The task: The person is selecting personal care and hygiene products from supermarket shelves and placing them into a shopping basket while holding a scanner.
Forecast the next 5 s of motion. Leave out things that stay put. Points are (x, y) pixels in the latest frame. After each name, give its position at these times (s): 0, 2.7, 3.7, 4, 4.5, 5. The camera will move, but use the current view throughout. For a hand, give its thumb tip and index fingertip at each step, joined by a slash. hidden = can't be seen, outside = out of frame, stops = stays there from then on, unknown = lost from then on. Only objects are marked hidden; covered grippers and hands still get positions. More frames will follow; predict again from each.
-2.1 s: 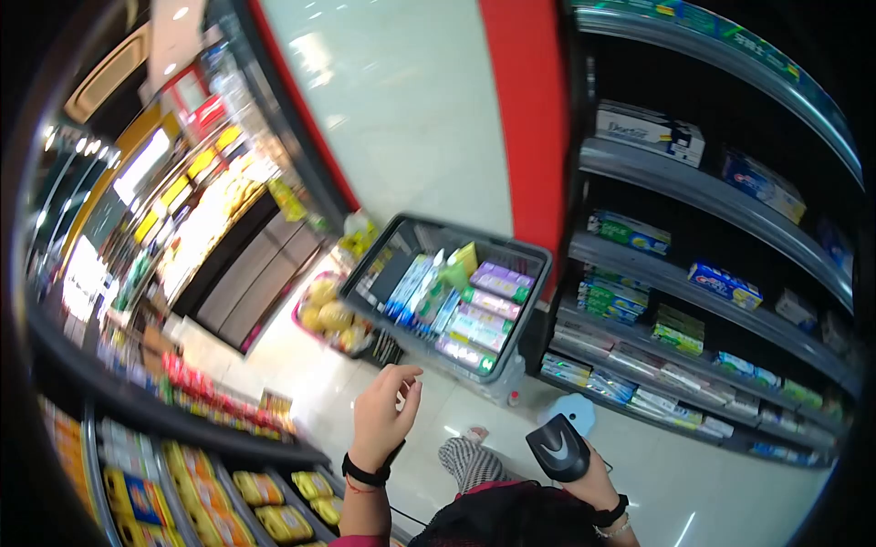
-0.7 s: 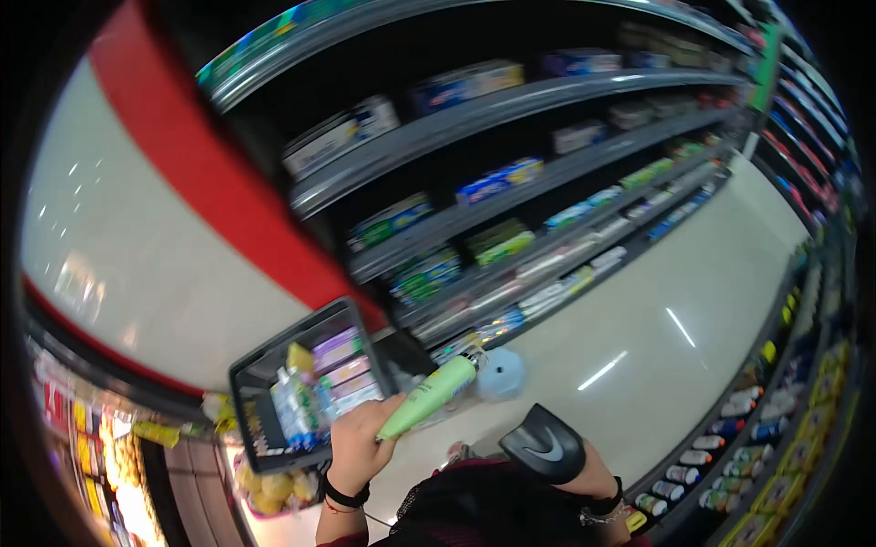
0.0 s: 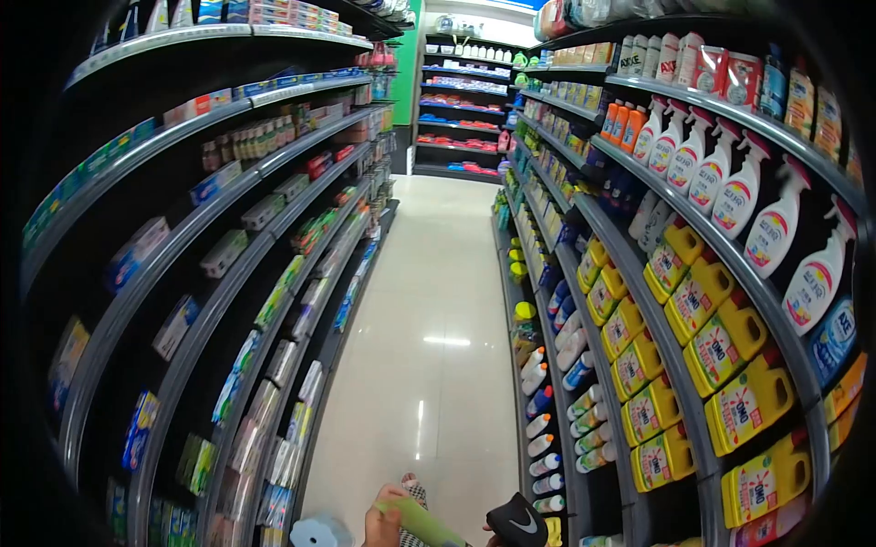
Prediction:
black handheld barcode scanner: (517, 524) (445, 130) (510, 125) (522, 113) (528, 124) (534, 134)
light green cleanser tube: (422, 524) (425, 134) (507, 126) (522, 119) (536, 108) (553, 110)
left hand: (417, 511)/(418, 510) (422, 141)/(426, 141) (507, 127)/(510, 129) (520, 121)/(525, 120) (537, 106)/(539, 106) (550, 106)/(551, 101)
right hand: outside/(501, 521) (440, 130)/(438, 130) (506, 124)/(511, 125) (519, 113)/(524, 114) (528, 123)/(531, 126) (531, 132)/(535, 134)

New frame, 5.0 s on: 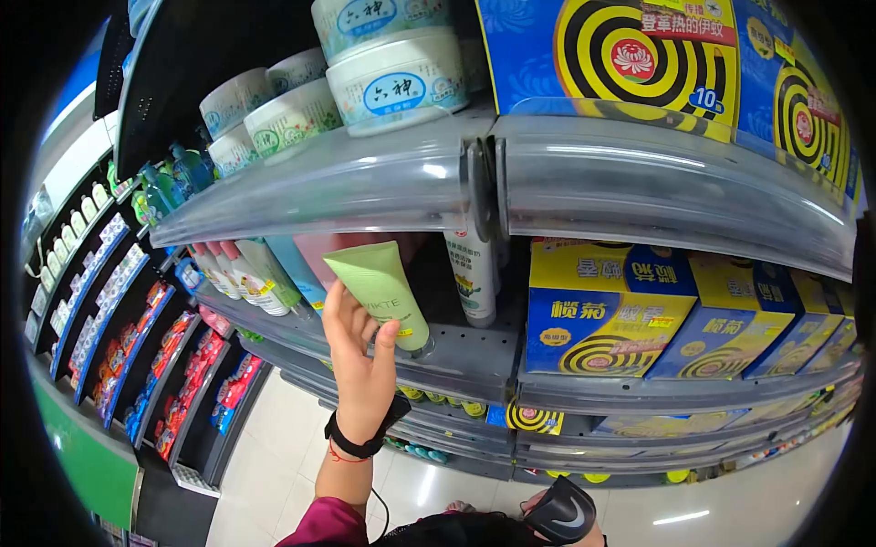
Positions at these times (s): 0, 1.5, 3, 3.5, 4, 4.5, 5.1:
black handheld barcode scanner: (561, 511) (531, 505) (508, 475) (626, 493) outside hidden hidden
light green cleanser tube: (383, 293) (416, 285) (415, 263) (415, 263) hidden hidden hidden
left hand: (397, 318)/(352, 270) (429, 390)/(422, 341) (429, 399)/(438, 379) (594, 460)/(604, 457) outside unknown
right hand: (535, 520)/(531, 495) (497, 520)/(507, 485) (477, 488)/(504, 451) (594, 499)/(639, 475) outside unknown

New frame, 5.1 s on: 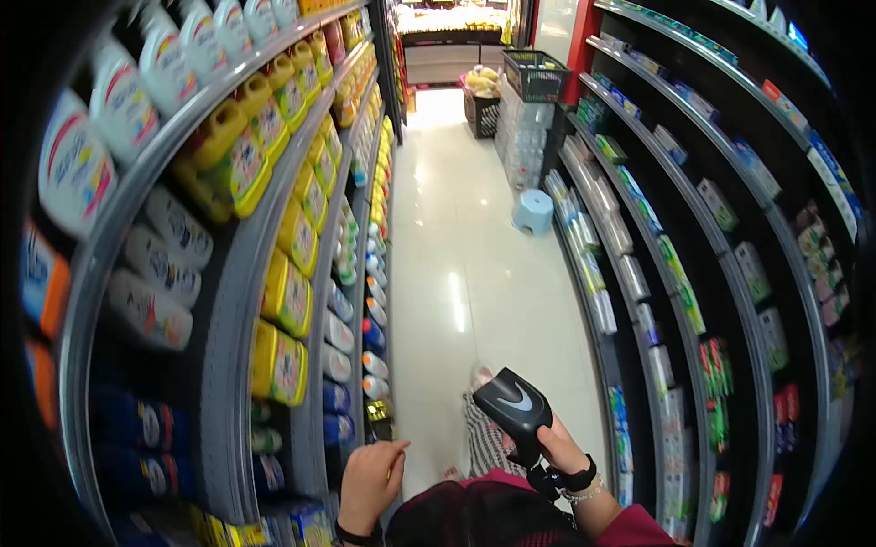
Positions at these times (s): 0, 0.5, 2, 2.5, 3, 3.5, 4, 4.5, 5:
black handheld barcode scanner: (513, 406) (563, 171) (524, 49) (539, 45) (533, 45) (532, 37) (526, 36) (506, 51) (551, 77)
yellow cleanser tube: hidden (549, 65) (549, 65) (549, 65) (558, 63) (552, 32) (546, 45) (539, 59) (592, 98)
left hand: (404, 455)/(406, 443) (498, 186)/(498, 184) (488, 32)/(489, 32) (528, 24)/(530, 24) (559, 55)/(557, 56) (548, 22)/(548, 24) (544, 30)/(545, 34) (544, 41)/(546, 46) (610, 80)/(608, 86)
right hand: (537, 430)/(510, 394) (572, 169)/(565, 176) (526, 47)/(526, 50) (538, 42)/(544, 48) (529, 40)/(533, 47) (528, 30)/(535, 43) (520, 29)/(530, 44) (498, 41)/(509, 60) (541, 66)/(549, 83)

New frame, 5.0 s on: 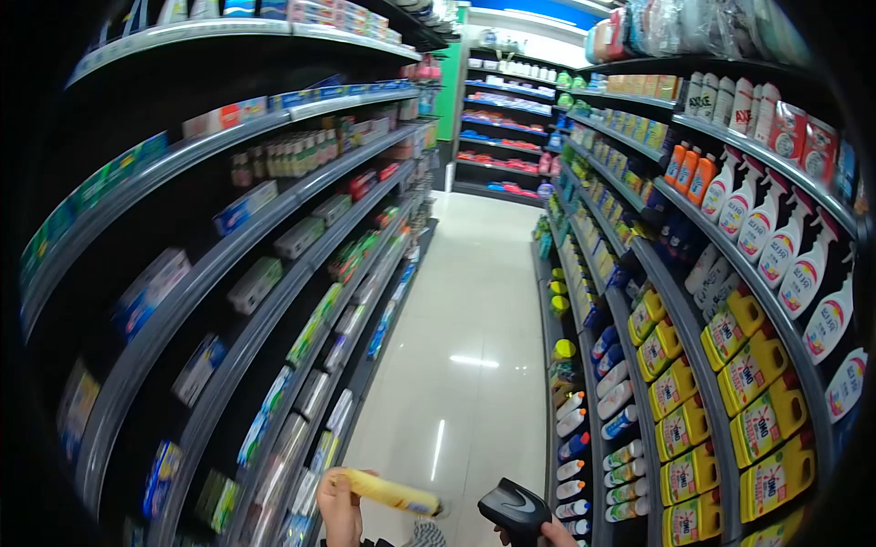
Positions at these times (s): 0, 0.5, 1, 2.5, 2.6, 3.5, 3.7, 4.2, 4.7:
black handheld barcode scanner: (515, 509) (480, 374) (521, 250) hidden hidden (566, 161) (573, 159) (582, 159) (583, 161)
yellow cleanser tube: (386, 492) (391, 413) (468, 285) hidden hidden (557, 158) (568, 150) (592, 137) (601, 141)
left hand: (336, 470)/(353, 469) (399, 391)/(404, 389) (481, 274)/(478, 274) unknown
right hand: (544, 523)/(508, 515) (498, 370)/(479, 371) (532, 246)/(519, 255) unknown

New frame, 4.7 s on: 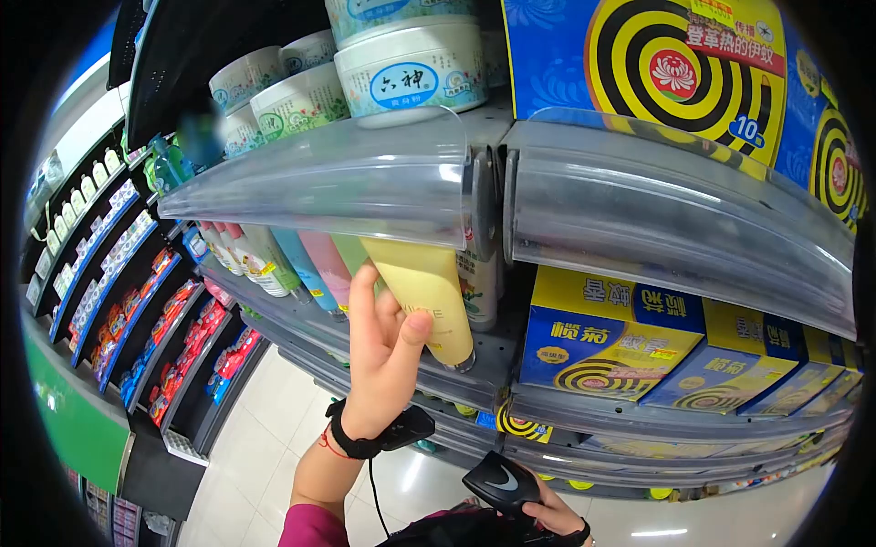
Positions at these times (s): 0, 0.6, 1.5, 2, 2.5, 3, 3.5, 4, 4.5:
black handheld barcode scanner: (501, 484) (507, 484) (497, 478) (491, 475) (659, 463) hidden hidden hidden hidden
yellow cleanser tube: (426, 297) (450, 299) (456, 300) (443, 300) (443, 300) hidden hidden hidden hidden
left hand: (425, 313)/(388, 248) (450, 316)/(422, 255) (463, 397)/(469, 353) (417, 432)/(429, 428) (621, 428)/(626, 426) unknown

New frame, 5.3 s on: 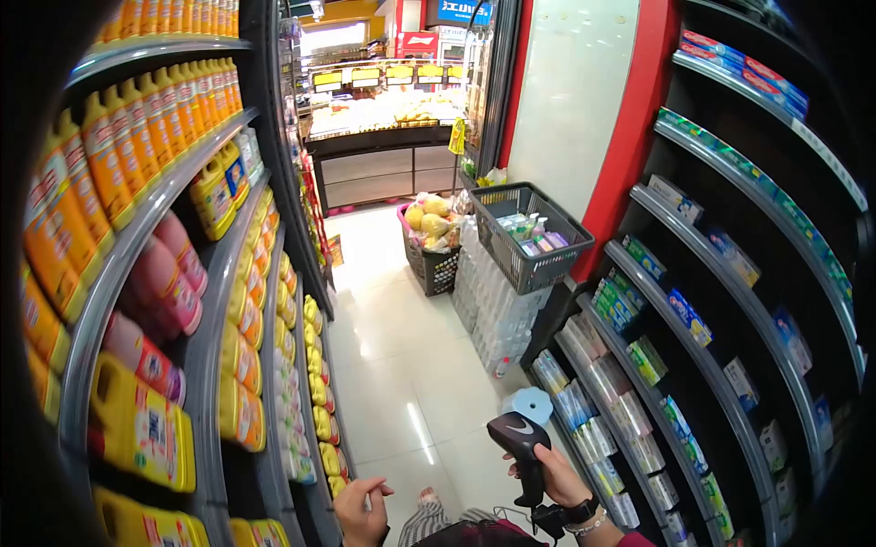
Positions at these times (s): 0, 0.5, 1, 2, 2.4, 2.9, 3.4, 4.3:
black handheld barcode scanner: (520, 439) (484, 293) (522, 212) (544, 212) (543, 208) (539, 196) (551, 276) (634, 486)
pink pump bottle: hidden hidden hidden (536, 204) (543, 191) (554, 197) (585, 270) (659, 444)
left hand: (375, 486)/(381, 482) (380, 306)/(384, 305) (464, 190)/(468, 189) (532, 200)/(537, 204) (543, 186)/(544, 185) (554, 186)/(553, 187) (585, 254)/(586, 255) (668, 433)/(666, 441)
right hand: (536, 444)/(520, 435) (493, 289)/(486, 292) (525, 209)/(525, 216) (541, 205)/(544, 221) (536, 199)/(545, 217) (532, 189)/(548, 208) (541, 260)/(552, 298) (626, 480)/(618, 489)

